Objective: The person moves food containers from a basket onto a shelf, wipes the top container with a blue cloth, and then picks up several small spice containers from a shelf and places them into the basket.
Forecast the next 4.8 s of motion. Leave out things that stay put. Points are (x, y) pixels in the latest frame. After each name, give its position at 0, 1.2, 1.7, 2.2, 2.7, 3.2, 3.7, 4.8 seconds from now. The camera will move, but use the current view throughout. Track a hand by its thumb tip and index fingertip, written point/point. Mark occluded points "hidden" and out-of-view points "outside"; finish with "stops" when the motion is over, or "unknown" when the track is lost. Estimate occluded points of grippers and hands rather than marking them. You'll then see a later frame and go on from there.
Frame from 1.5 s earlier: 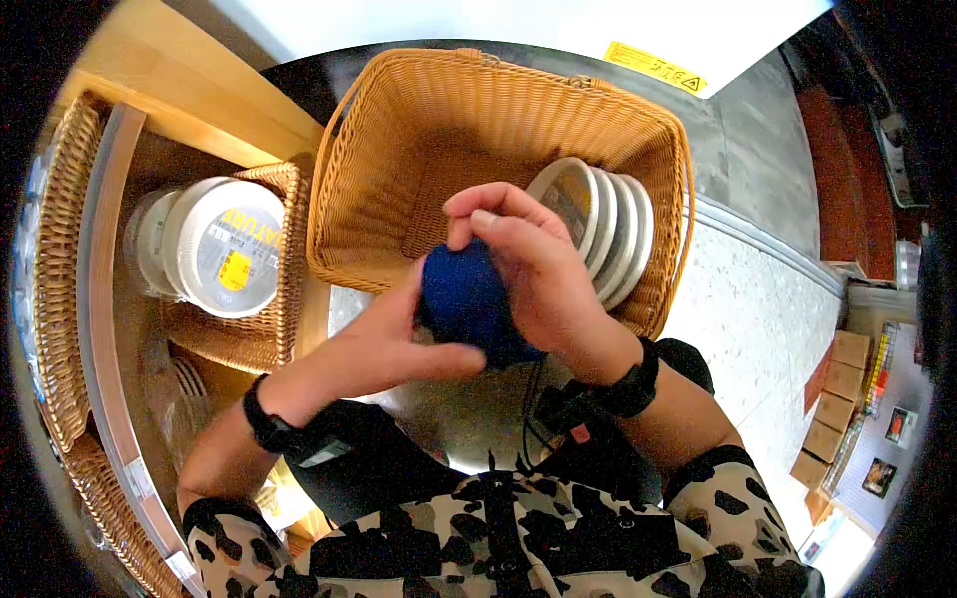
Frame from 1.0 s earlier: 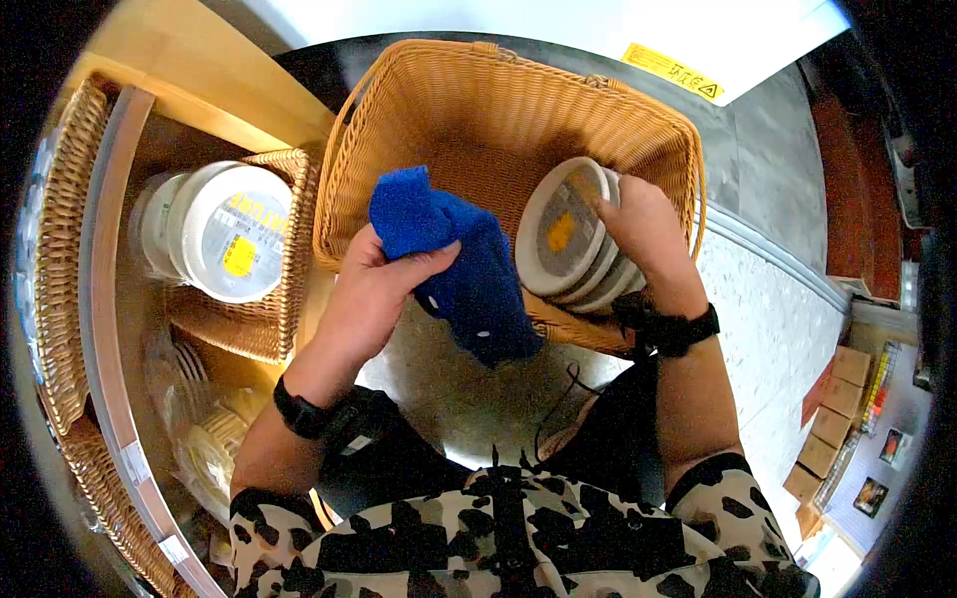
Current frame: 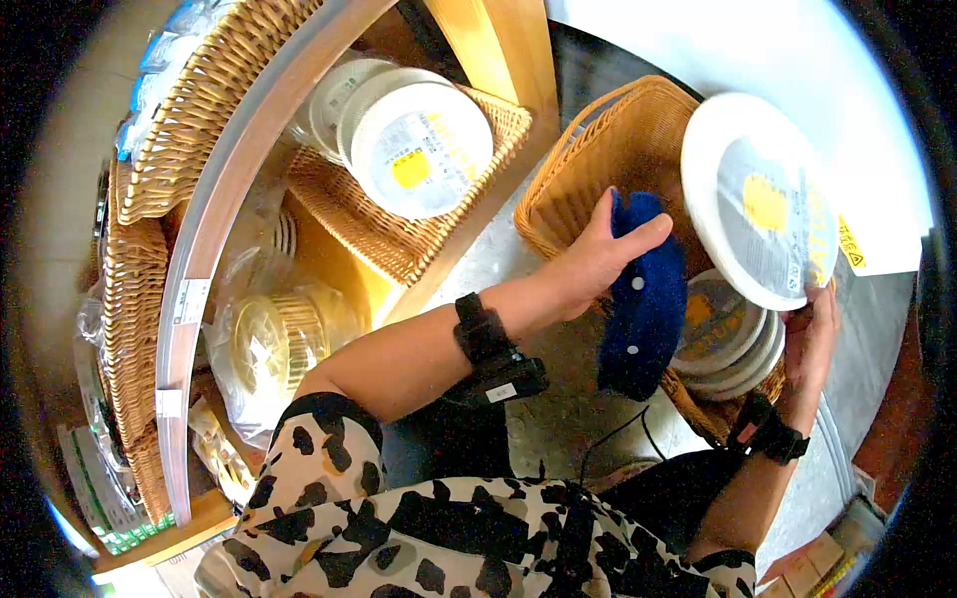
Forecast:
blue cloth: (643, 296) (681, 307) (677, 307) (675, 312) (671, 312) (678, 316) (684, 319) (693, 300)
pack of white paper plates: (758, 202) (429, 100) (426, 139) (423, 144) (425, 141) (417, 127) (429, 136) (429, 137)
left hand: (663, 213)/(619, 199) (396, 135)/(402, 129) (400, 165)/(401, 162) (400, 180)/(395, 203) (412, 183)/(418, 187) (394, 170)/(402, 171) (407, 187)/(416, 192) (709, 262)/(707, 257)
right hand: (818, 277)/(810, 257) (728, 292)/(721, 244) (720, 292)/(713, 246) (717, 293)/(709, 249) (713, 296)/(703, 251) (720, 303)/(716, 257) (722, 302)/(722, 254) (775, 298)/(787, 293)

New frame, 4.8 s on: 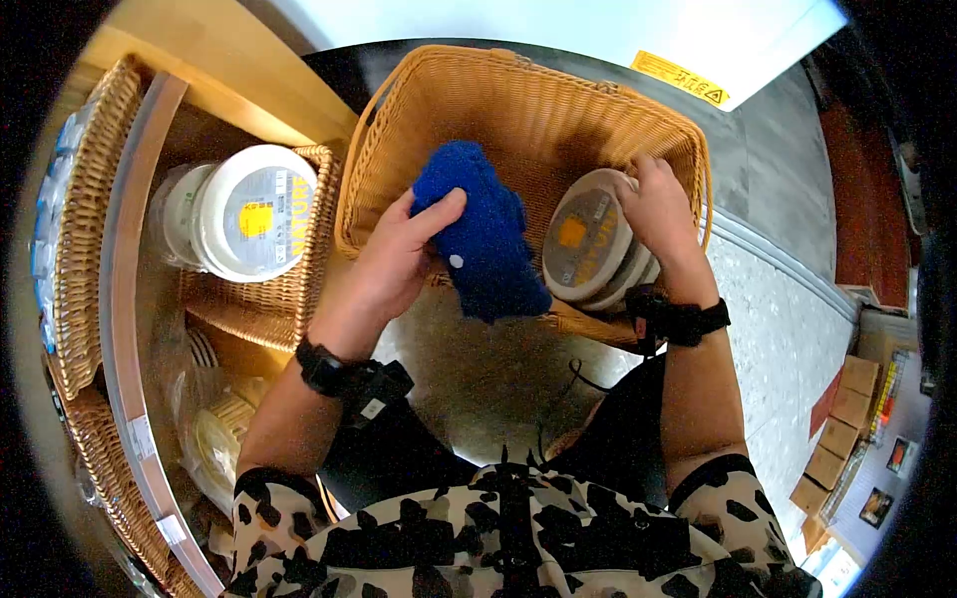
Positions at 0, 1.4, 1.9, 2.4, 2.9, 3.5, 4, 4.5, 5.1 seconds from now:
blue cloth: (478, 232) (450, 227) (456, 257) (493, 263) (492, 222) (489, 227) (487, 231) (486, 237) (485, 241)
pack of white paper plates: (588, 235) (502, 105) (443, 110) (384, 135) (235, 198) (244, 211) (246, 215) (249, 214) (254, 220)
left hand: (464, 189)/(481, 184) (419, 172)/(428, 154) (416, 182)/(434, 151) (342, 182)/(384, 171) (229, 243)/(237, 231) (240, 247)/(247, 242) (227, 261)/(240, 268) (224, 253)/(234, 247) (214, 237)/(199, 248)
right hand: (619, 176)/(634, 164) (595, 146)/(569, 139) (536, 170)/(538, 147) (490, 236)/(490, 188) (497, 212)/(498, 163) (492, 221)/(491, 169) (492, 224)/(492, 173) (487, 230)/(487, 182) (486, 232)/(488, 183)

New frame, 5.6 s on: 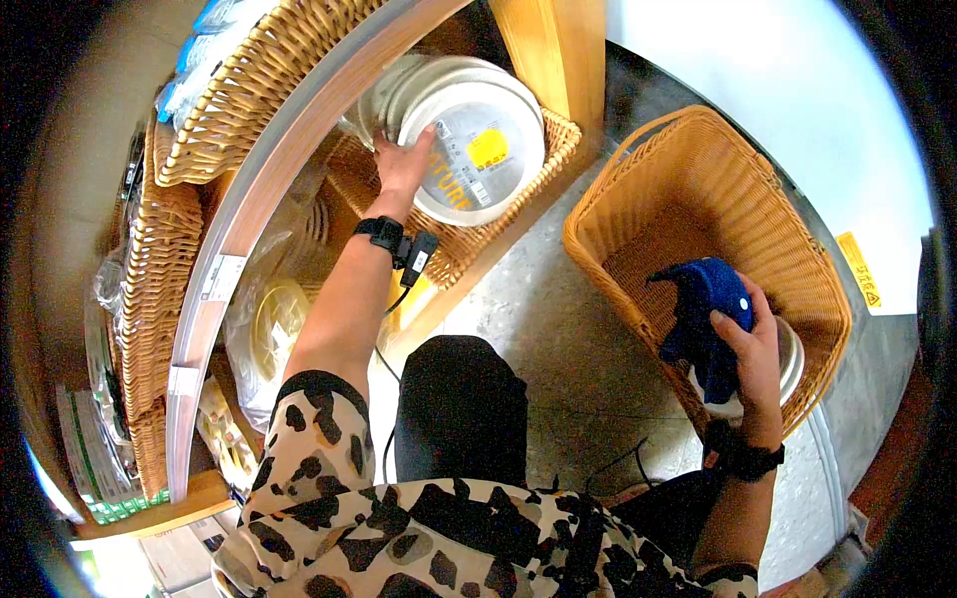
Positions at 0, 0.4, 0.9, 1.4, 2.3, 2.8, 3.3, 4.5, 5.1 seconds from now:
blue cloth: (706, 321) (713, 322) (742, 316) (729, 326) (690, 307) (710, 325) (704, 339) (782, 280) (767, 283)
pack of white paper plates: (715, 399) (715, 399) (715, 399) (715, 399) (756, 340) (770, 238) (737, 215) (456, 105) (473, 150)
left hand: (433, 131)/(375, 134) (437, 138)/(385, 130) (653, 187)/(642, 158) (744, 302)/(736, 277) (708, 270)/(681, 216) (720, 219)/(742, 234) (700, 228)/(711, 223) (426, 151)/(422, 139) (443, 186)/(441, 181)
right hand: (716, 319)/(729, 275) (724, 318)/(739, 275) (744, 312)/(759, 275) (812, 315)/(831, 298) (793, 331)/(811, 323) (830, 319)/(821, 285) (777, 324)/(776, 293) (803, 309)/(796, 295) (786, 305)/(782, 291)

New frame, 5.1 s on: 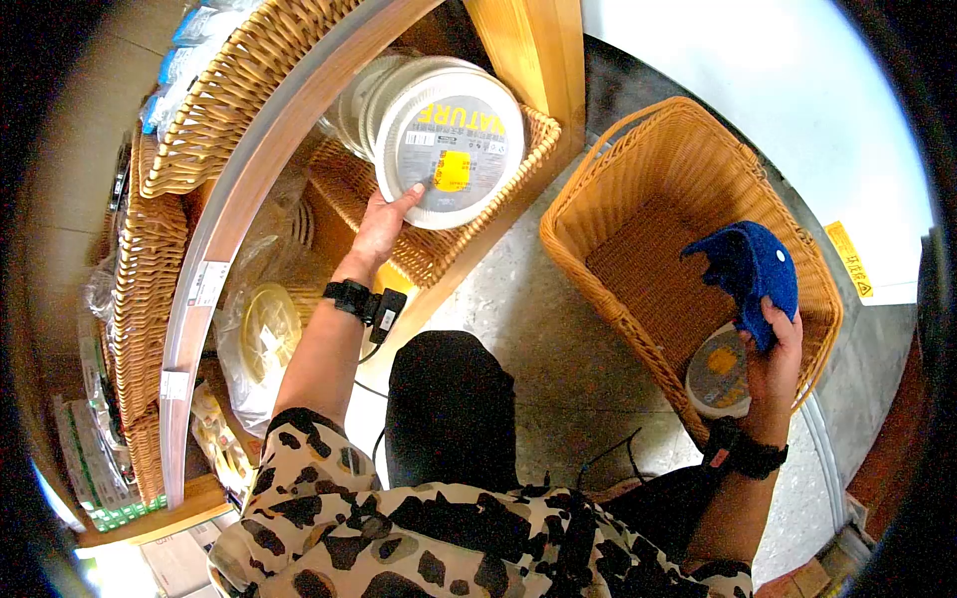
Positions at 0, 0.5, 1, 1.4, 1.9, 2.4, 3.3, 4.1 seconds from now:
blue cloth: (751, 275) (753, 278) (751, 280) (695, 298) (688, 305) (672, 298) (693, 315) (685, 340)
pack of white paper plates: (721, 371) (721, 371) (721, 371) (721, 371) (739, 366) (736, 355) (736, 221) (730, 211)
left hand: (421, 187)/(420, 181) (402, 183)/(364, 175) (470, 175)/(462, 158) (715, 254)/(702, 253) (701, 275)/(699, 258) (685, 267)/(683, 249) (685, 218)/(708, 215) (691, 256)/(703, 243)
right hand: (770, 297)/(766, 283) (772, 297)/(767, 284) (758, 308)/(760, 269) (691, 370)/(714, 291) (778, 340)/(795, 338) (762, 345)/(777, 340) (793, 295)/(769, 272) (697, 327)/(713, 288)

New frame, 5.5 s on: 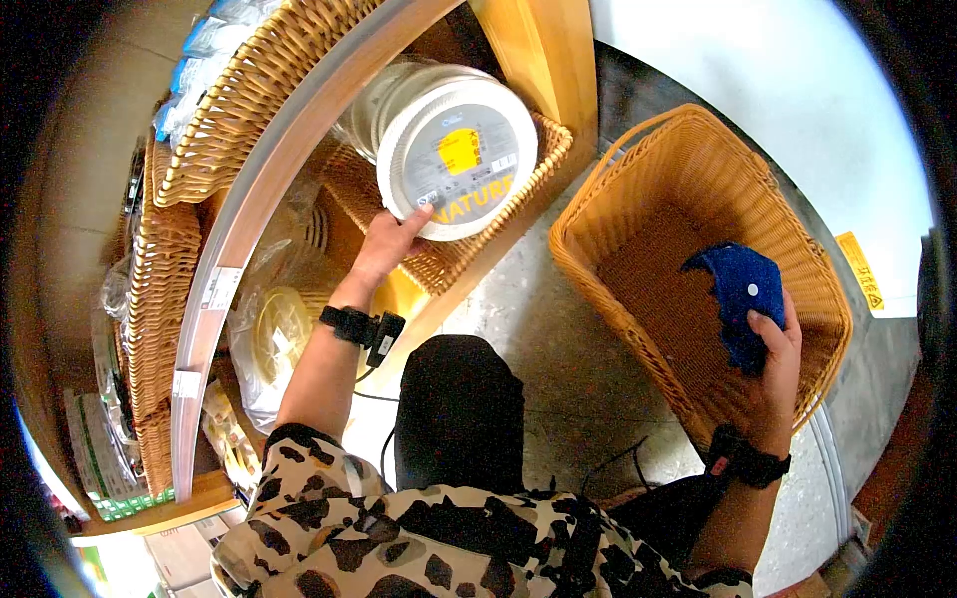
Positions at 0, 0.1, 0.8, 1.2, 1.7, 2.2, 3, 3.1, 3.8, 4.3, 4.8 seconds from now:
blue cloth: (745, 299) (743, 301) (731, 302) (706, 322) (491, 241) (474, 208) (460, 184) (455, 176) (480, 198) (490, 265) (487, 275)
pack of white paper plates: (458, 158) (457, 159) (459, 161) (459, 161) (448, 163) (443, 161) (422, 148) (419, 144) (423, 147) stops
shallow wicker tray: (438, 259) (438, 259) (438, 259) (438, 259) (438, 259) (438, 259) (418, 242) (407, 234) stops
left hand: (429, 209)/(425, 210) (421, 209)/(418, 216) (400, 172)/(386, 152) (406, 164)/(399, 151) (406, 155)/(398, 145) (394, 142)/(394, 128) (363, 122)/(346, 101) (358, 124)/(337, 102) (381, 136)/(373, 127) (393, 163)/(381, 155) (399, 158)/(371, 138)
right hand: (755, 313)/(758, 276) (755, 313)/(758, 275) (743, 315)/(747, 276) (742, 306)/(732, 275) (484, 209)/(501, 189) (458, 175)/(484, 154) (440, 154)/(453, 144) (441, 152)/(453, 143) (470, 154)/(482, 156) (472, 235)/(469, 199) (471, 248)/(466, 206)

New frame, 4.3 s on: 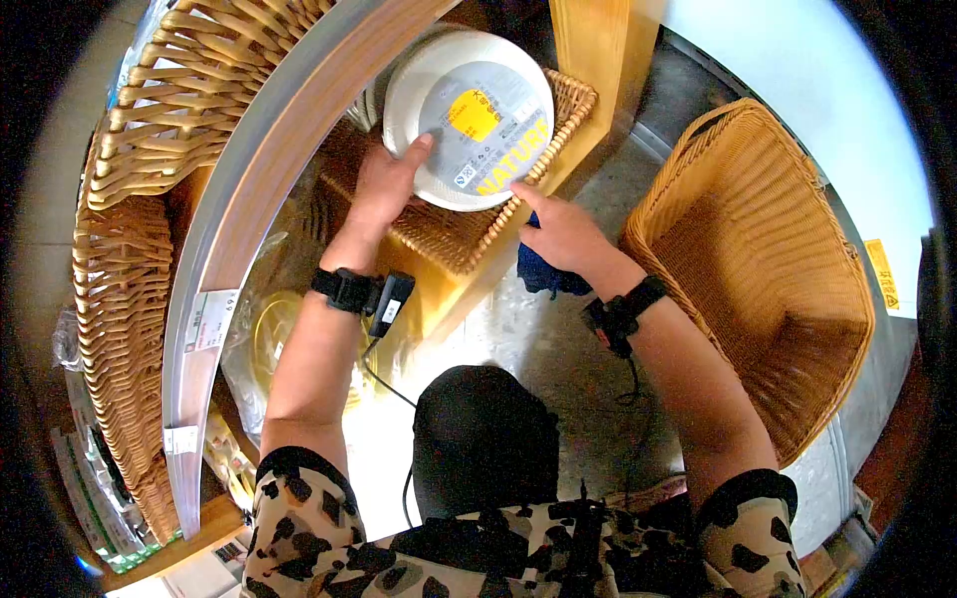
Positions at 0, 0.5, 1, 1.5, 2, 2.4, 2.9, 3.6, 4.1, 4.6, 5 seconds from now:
blue cloth: (547, 265) (544, 276) (546, 288) (545, 288) (543, 286) (539, 286) (530, 250) (530, 251) (528, 252) (608, 305) (766, 389)
left hand: (433, 138)/(410, 129) (438, 132)/(397, 107) (438, 131)/(384, 115) (347, 127)/(357, 135) (372, 136)/(362, 113) (377, 151)/(372, 106) (378, 134)/(364, 102) (367, 112)/(350, 90) (377, 117)/(384, 116) (386, 128)/(386, 128) (393, 126)/(387, 118)
right hand: (528, 229)/(520, 186) (524, 244)/(515, 194) (532, 249)/(520, 198) (529, 248)/(517, 199) (525, 244)/(517, 196) (525, 247)/(517, 194) (505, 195)/(515, 159) (505, 199)/(517, 155) (510, 197)/(529, 154) (626, 232)/(604, 205) (830, 323)/(795, 294)

